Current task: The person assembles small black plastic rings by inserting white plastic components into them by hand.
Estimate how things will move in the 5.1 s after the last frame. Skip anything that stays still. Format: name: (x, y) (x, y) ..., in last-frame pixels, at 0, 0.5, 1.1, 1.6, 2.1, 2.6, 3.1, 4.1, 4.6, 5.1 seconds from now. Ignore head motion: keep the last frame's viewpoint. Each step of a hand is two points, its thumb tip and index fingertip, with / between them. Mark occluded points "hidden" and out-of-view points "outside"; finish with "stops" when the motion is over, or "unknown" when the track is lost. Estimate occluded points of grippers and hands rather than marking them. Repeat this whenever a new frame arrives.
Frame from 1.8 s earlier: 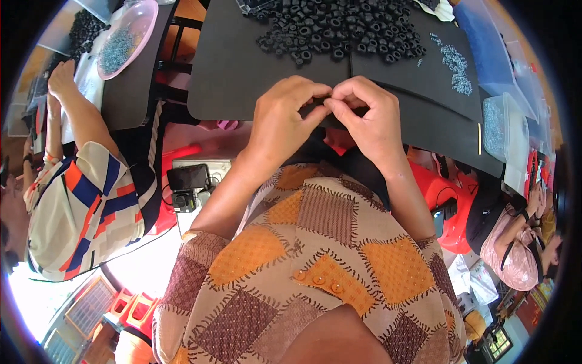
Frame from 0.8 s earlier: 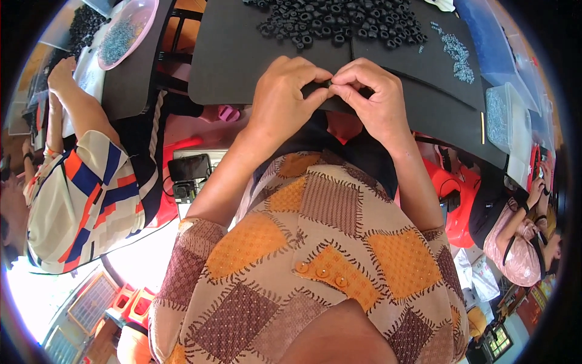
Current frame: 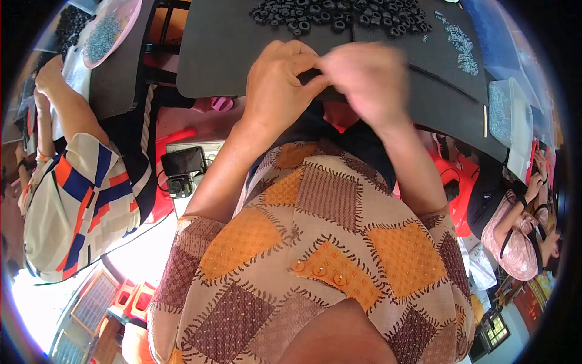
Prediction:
black plastic ring: hidden hidden hidden (329, 61) (337, 43) (338, 48) (340, 56) (333, 61) (346, 63) (349, 59)
small black plastic insert: hidden hidden hidden hidden hidden hidden hidden (349, 64) (358, 67) (362, 64)
left hand: (328, 81)/(325, 68) (329, 76)/(323, 66) (330, 77)/(322, 67) (329, 69)/(324, 56) (337, 52)/(341, 45) (334, 58)/(340, 49) (338, 63)/(339, 46) (319, 66)/(328, 48) (333, 67)/(340, 50) (335, 62)/(345, 48)
right hand: (354, 73)/(356, 92) (331, 62)/(346, 85) (334, 47)/(346, 77) (358, 71)/(361, 55) (334, 67)/(348, 42) (348, 56)/(351, 43) (348, 61)/(346, 48) (356, 65)/(358, 56) (361, 74)/(365, 61) (366, 71)/(368, 61)

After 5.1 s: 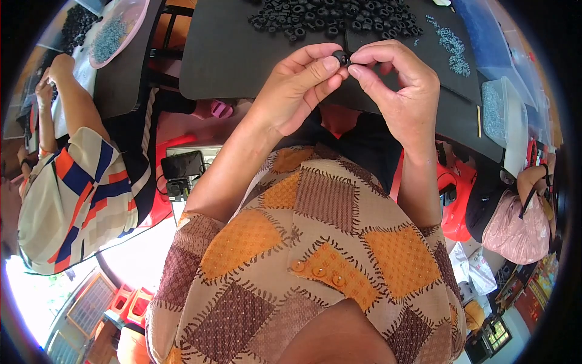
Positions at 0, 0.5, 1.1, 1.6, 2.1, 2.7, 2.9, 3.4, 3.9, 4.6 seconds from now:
black plastic ring: (340, 58) (343, 59) (345, 61) (348, 61) (348, 63) (338, 63) (328, 65) (317, 61) (316, 65) (318, 66)
left hand: (326, 60)/(336, 48) (330, 62)/(339, 49) (330, 63)/(341, 51) (332, 63)/(343, 52) (335, 66)/(342, 54) (332, 71)/(333, 55) (322, 71)/(323, 56) (313, 68)/(315, 52) (314, 70)/(313, 57) (321, 71)/(322, 60)
right hand: (356, 68)/(357, 57) (355, 70)/(360, 56) (361, 68)/(367, 60) (364, 68)/(370, 60) (360, 73)/(369, 61) (347, 74)/(355, 62) (333, 76)/(340, 65) (317, 66)/(324, 56) (321, 69)/(323, 55) (325, 64)/(329, 61)

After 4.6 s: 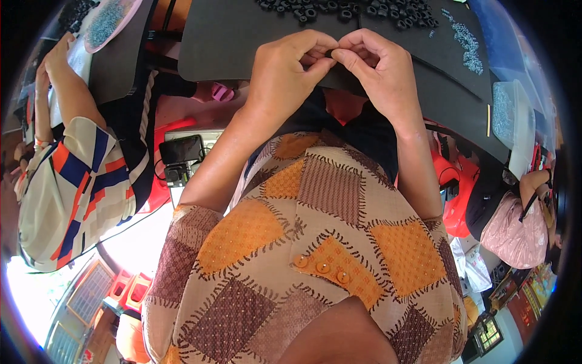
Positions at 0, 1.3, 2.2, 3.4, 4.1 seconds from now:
black plastic ring: (329, 54) (334, 53) (344, 45) hidden hidden
left hand: (333, 59)/(334, 47) (326, 59)/(325, 49) (328, 40)/(338, 46) unknown
right hand: (337, 52)/(341, 49) (372, 25)/(364, 38) (343, 56)/(342, 35) outside outside

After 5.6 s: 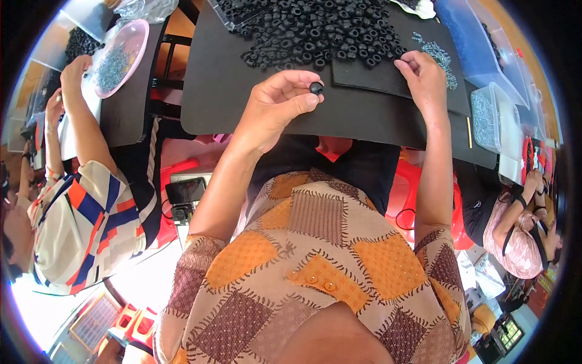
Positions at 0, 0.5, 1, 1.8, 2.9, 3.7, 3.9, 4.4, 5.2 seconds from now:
black plastic ring: (316, 88) (312, 89) (315, 95) (267, 86) (306, 90) (307, 104) (303, 103) (294, 103) (288, 103)
small black plastic insert: hidden hidden hidden hidden (327, 90) (314, 103) hidden hidden hidden
tiny bluish metal spring: hidden (385, 84) (325, 94) (268, 83) (310, 89) hidden hidden hidden hidden
left hand: (313, 100)/(315, 80) (311, 101)/(310, 79) (311, 103)/(314, 84) (263, 95)/(262, 75) (301, 100)/(302, 80) (305, 110)/(310, 93) (299, 111)/(303, 94) (293, 107)/(288, 91) (292, 109)/(288, 98)
right hand: (400, 62)/(406, 59) (392, 82)/(392, 76) (328, 96)/(330, 90) (307, 64)/(307, 58) (330, 95)/(328, 82) (316, 109)/(319, 103) (310, 109)/(314, 104) (303, 103)/(301, 93) (294, 104)/(299, 99)

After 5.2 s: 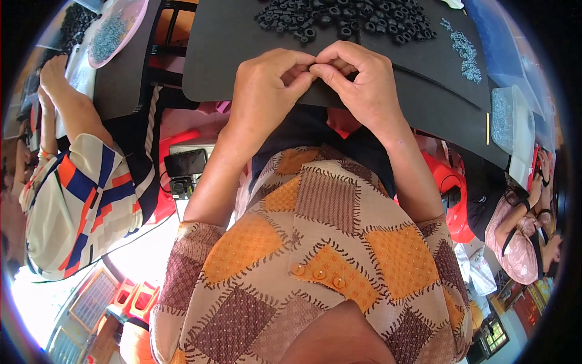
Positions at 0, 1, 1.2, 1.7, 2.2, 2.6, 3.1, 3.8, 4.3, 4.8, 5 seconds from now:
black plastic ring: (310, 67) (323, 61) (322, 61) (325, 63) (323, 63) (323, 60) (323, 65) (323, 69) stops
left hand: (313, 75)/(310, 62) (319, 68)/(322, 55) (314, 65)/(319, 55) (314, 64)/(320, 60) (313, 68)/(318, 58) (322, 68)/(321, 56) (319, 73)/(319, 62) (317, 77)/(318, 63) stops
right hand: (317, 69)/(323, 64) (332, 72)/(332, 58) (333, 73)/(337, 63) (335, 75)/(339, 65) (340, 75)/(339, 64) (336, 71)/(340, 64) (332, 73)/(337, 62) (330, 75)/(332, 61) (331, 73)/(331, 61) (327, 73)/(332, 67) (328, 72)/(333, 67)

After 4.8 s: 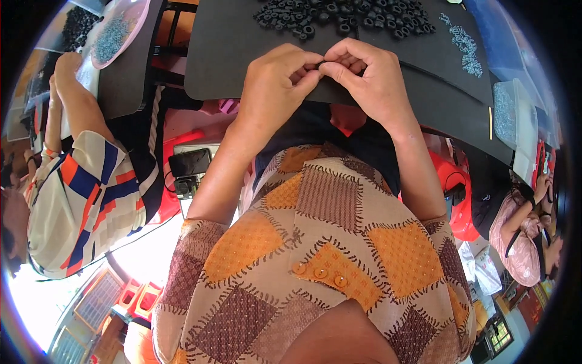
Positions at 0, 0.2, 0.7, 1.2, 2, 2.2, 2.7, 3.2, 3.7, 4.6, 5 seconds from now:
black plastic ring: (319, 66) (322, 65) (322, 65) (317, 56) (357, 55) (441, 17) hidden hidden hidden hidden hidden
black plastic ring: hidden hidden hidden hidden hidden hidden hidden hidden hidden (333, 18) (327, 37)
tiny bluish metal spring: hidden hidden hidden hidden hidden hidden hidden hidden (413, 17) (421, 18) (362, 38)
left hand: (317, 73)/(319, 59) (319, 73)/(317, 62) (318, 73)/(315, 63) (320, 69)/(316, 59) (326, 65)/(332, 62) (313, 57)/(317, 73) (296, 43)/(311, 66) (305, 46)/(316, 64) (342, 34)/(336, 22) (328, 22)/(330, 10) (329, 47)/(327, 25)
right hand: (325, 67)/(330, 62) (326, 66)/(331, 62) (410, 11)/(400, 54) (379, 31)/(378, 38) (360, 64)/(358, 47) (447, 25)/(444, 11) (472, 16)/(473, 12) (441, 19)/(442, 15) (418, 22)/(418, 15) (423, 22)/(427, 17) (364, 43)/(365, 34)

